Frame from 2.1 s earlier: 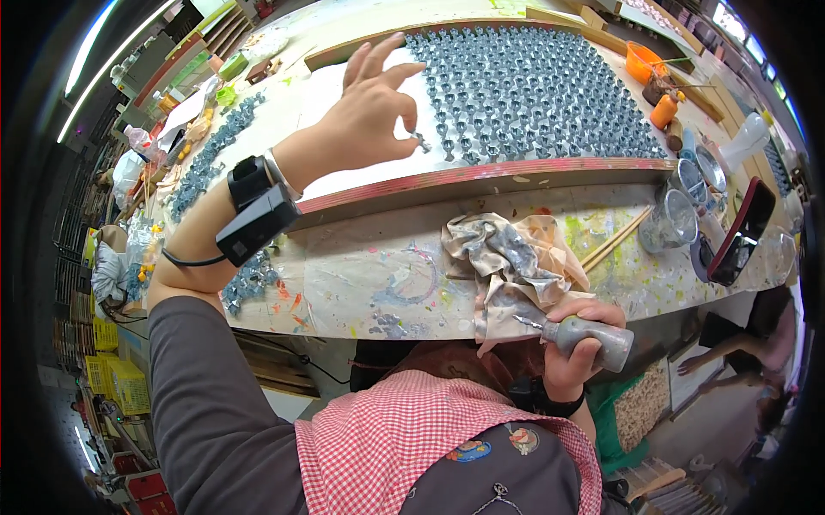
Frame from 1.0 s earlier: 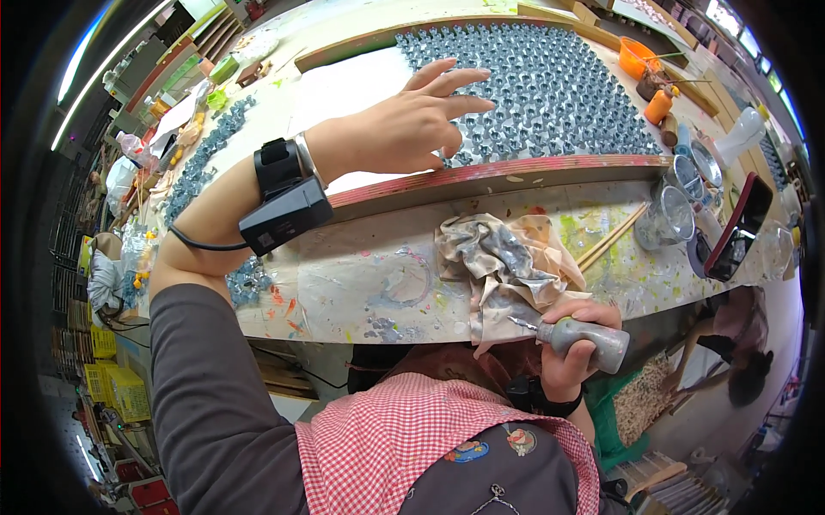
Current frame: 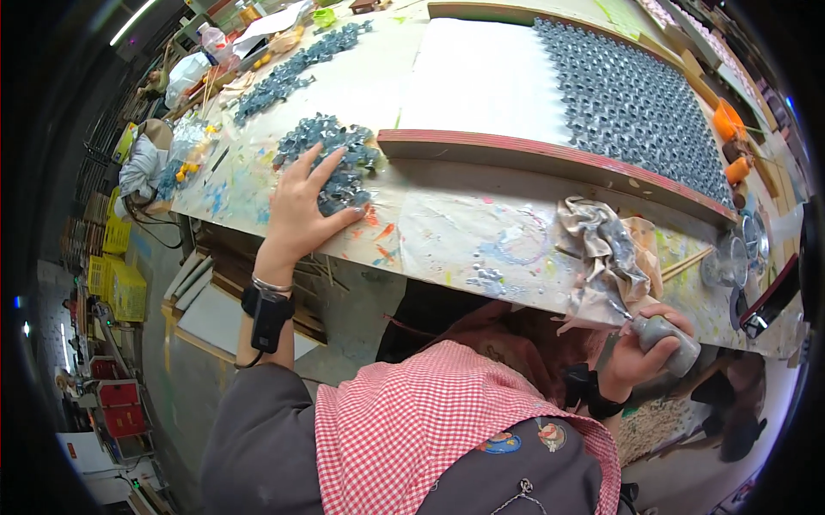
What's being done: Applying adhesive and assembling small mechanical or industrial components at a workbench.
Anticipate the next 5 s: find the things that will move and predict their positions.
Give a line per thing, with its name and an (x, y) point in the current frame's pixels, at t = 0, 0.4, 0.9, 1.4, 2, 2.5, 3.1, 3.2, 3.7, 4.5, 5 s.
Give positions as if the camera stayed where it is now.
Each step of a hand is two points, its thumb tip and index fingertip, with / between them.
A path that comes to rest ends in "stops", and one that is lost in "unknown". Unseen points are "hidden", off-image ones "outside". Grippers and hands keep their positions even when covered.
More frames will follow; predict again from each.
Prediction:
gray squeeze bottle with nozzle: (664, 341) (669, 342) (654, 317) (649, 342) (647, 336) (654, 318) (650, 338) (658, 376) (632, 308) stops
bunch of blue-gray components: (340, 188) (375, 200) (438, 204) (416, 208) stops
bunch of blue-gray components: (322, 136) (322, 136) (322, 136) (345, 132) (340, 168) stops
small blue-gray component: hidden hidden hidden hidden hidden (317, 194) (546, 274) (543, 275) (543, 285) stops
left hand: (352, 209)/(339, 153) (378, 226)/(374, 174) (435, 220)/(426, 159) (344, 113)/(348, 97) (319, 180)/(320, 149) (328, 203)/(319, 171) (530, 274)/(544, 259) (526, 273)/(539, 257) (519, 284)/(534, 266) (520, 282)/(537, 267) (525, 284)/(542, 278)
right hand: (675, 341)/(672, 316) (689, 342)/(683, 309) (680, 319)/(667, 280) (673, 341)/(663, 305) (669, 333)/(654, 300) (683, 331)/(660, 280) (659, 414)/(683, 348) (662, 413)/(678, 341) (653, 321)/(634, 272) (648, 316)/(629, 270) (648, 333)/(632, 271)

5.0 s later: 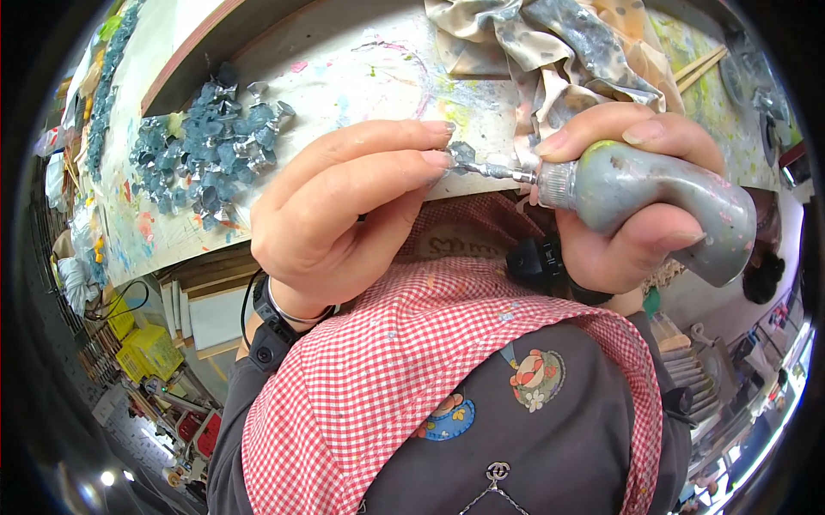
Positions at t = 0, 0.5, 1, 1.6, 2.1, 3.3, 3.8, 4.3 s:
gray squeeze bottle with nozzle: (654, 196) (651, 196) (659, 198) (657, 200) (659, 200) (650, 197) (660, 191) (658, 175)
left hand: (416, 168)/(430, 157) (419, 173)/(432, 157) (425, 184)/(440, 167) (425, 184)/(436, 168) (423, 183)/(441, 165) (407, 167)/(418, 138) (405, 168)/(418, 140) (420, 175)/(431, 146)
right hand: (704, 270)/(636, 94) (698, 271)/(636, 105) (705, 263)/(641, 100) (693, 273)/(641, 108) (704, 275)/(650, 113) (695, 271)/(635, 99) (699, 281)/(647, 114) (702, 264)/(646, 107)

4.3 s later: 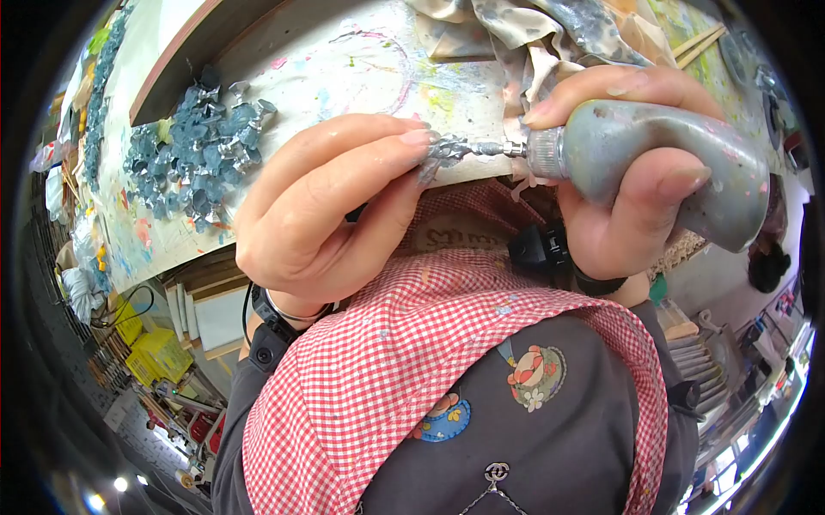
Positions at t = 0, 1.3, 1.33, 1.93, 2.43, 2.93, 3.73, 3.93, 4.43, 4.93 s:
gray squeeze bottle with nozzle: (657, 154) (662, 188) (659, 188) (674, 159) (667, 172) (685, 189) (659, 163) (650, 157) (670, 169) (651, 166)
small blue-gray component: (445, 151) (442, 159) (441, 159) (434, 142) (438, 143) (426, 133) (448, 153) stops
left hand: (405, 167)/(410, 135) (400, 167)/(388, 129) (398, 168)/(387, 131) (387, 169)/(377, 162) (378, 170)/(391, 157) (373, 155)/(376, 126) (403, 148)/(403, 122) unknown
right hand: (710, 254)/(640, 81) (716, 256)/(645, 75) (710, 254)/(641, 75) (745, 205)/(647, 68) (741, 204)/(649, 69) (740, 246)/(690, 100) (719, 220)/(624, 63) (715, 205)/(616, 58) (726, 218)/(632, 68) (715, 229)/(617, 61)

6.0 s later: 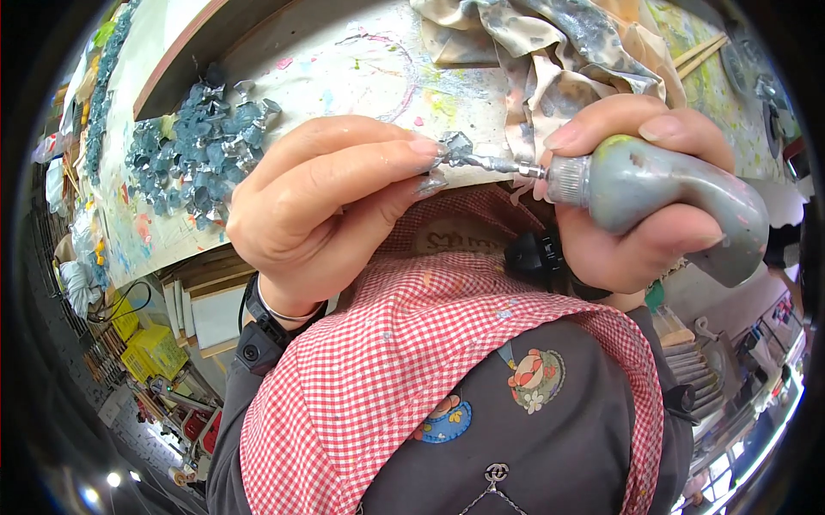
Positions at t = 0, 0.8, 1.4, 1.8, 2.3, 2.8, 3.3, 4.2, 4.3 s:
gray squeeze bottle with nozzle: (666, 193) (657, 190) (658, 192) (654, 187) (653, 186) (650, 189) (651, 172) (674, 191) (672, 194)
left hand: (409, 178)/(418, 150) (408, 178)/(418, 145) (404, 177)/(411, 147) (396, 169)/(404, 140) (408, 145)/(408, 129) (404, 151)/(404, 130) (399, 156)/(399, 131) (396, 147)/(394, 125) (396, 143)/(393, 122)
right hand: (707, 260)/(631, 81) (695, 256)/(635, 77) (719, 279)/(666, 105) (728, 282)/(690, 130) (707, 260)/(647, 100) (697, 241)/(616, 77) (720, 234)/(612, 65) (733, 249)/(665, 84) (725, 256)/(664, 87)

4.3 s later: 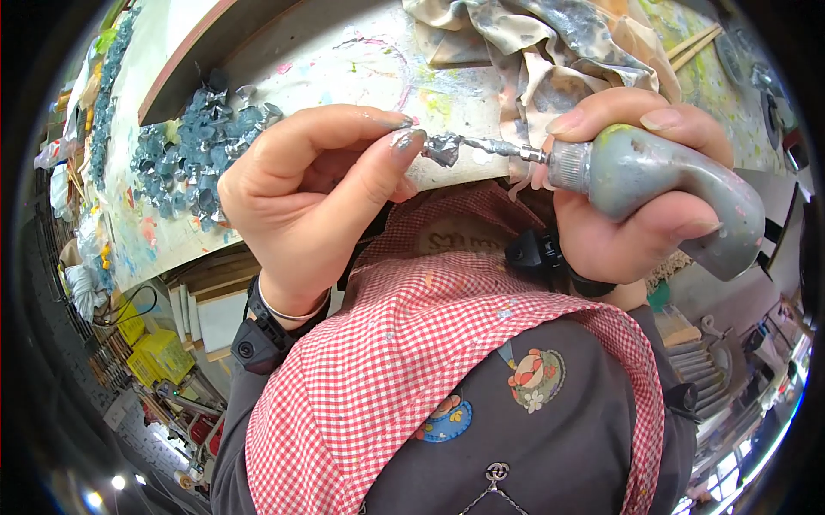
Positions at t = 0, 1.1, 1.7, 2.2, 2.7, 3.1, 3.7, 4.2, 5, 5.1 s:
gray squeeze bottle with nozzle: (666, 183) (658, 153) (675, 173) (667, 142) (646, 98) (652, 107) (625, 89) (637, 96) (637, 105) (641, 106)
small blue-gray component: (440, 149) (442, 132) (399, 136) (309, 116) (311, 116) (323, 118) (317, 115) (318, 116) (322, 119) (324, 119)
left hand: (393, 143)/(389, 123) (383, 153)/(386, 127) (366, 160)/(350, 130) (308, 128)/(298, 114) (319, 119)/(302, 111) (332, 116)/(312, 112) (319, 116)/(311, 108) (328, 115)/(319, 118) (329, 123)/(316, 121) (330, 124)/(317, 121)
right hand: (723, 244)/(653, 76) (730, 191)/(630, 69) (717, 219)/(627, 71) (675, 138)/(639, 79) (654, 75)/(614, 46) (672, 86)/(610, 71) (636, 65)/(590, 45) (650, 75)/(605, 51) (651, 83)/(605, 51) (654, 86)/(609, 53)

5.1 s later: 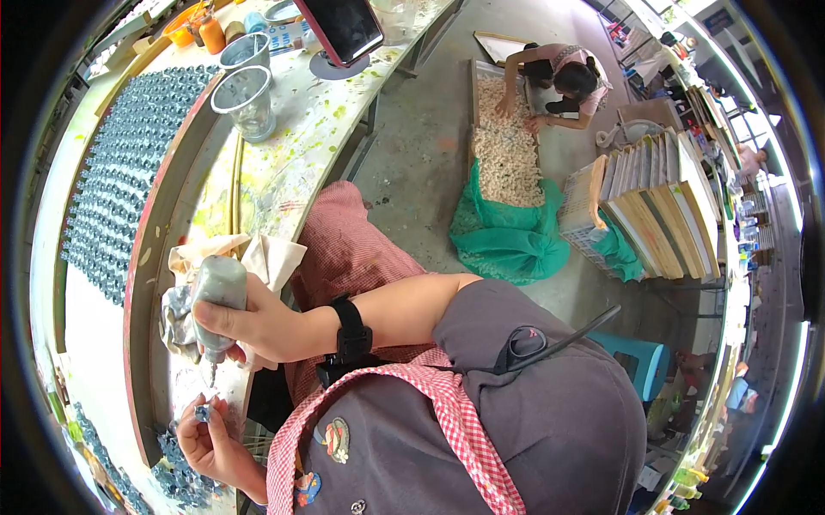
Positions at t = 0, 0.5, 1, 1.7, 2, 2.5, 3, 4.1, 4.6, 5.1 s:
gray squeeze bottle with nozzle: (219, 303) (232, 297) (267, 306) (262, 287) (279, 281) (284, 274) (282, 285) (272, 271) (257, 288) (229, 312)
small blue-gray component: (202, 412) (199, 413) (82, 358) (89, 310) (94, 297) (66, 272) hidden hidden hidden hidden
left hand: (206, 412)/(201, 415) (206, 416)/(193, 418) (90, 367)/(86, 367) (95, 318)/(93, 315) (100, 309)/(97, 308) (71, 284)/(67, 282) (73, 269)/(70, 269) (168, 457)/(149, 448) (193, 432)/(180, 414) (176, 427)/(166, 422)
right hand: (198, 311)/(196, 306) (226, 281)/(211, 289) (272, 316)/(242, 283) (263, 298)/(249, 258) (286, 280)/(266, 246) (284, 283)/(267, 248) (282, 305)/(268, 263) (274, 270)/(250, 238) (248, 290)/(230, 254) (221, 328)/(206, 277)

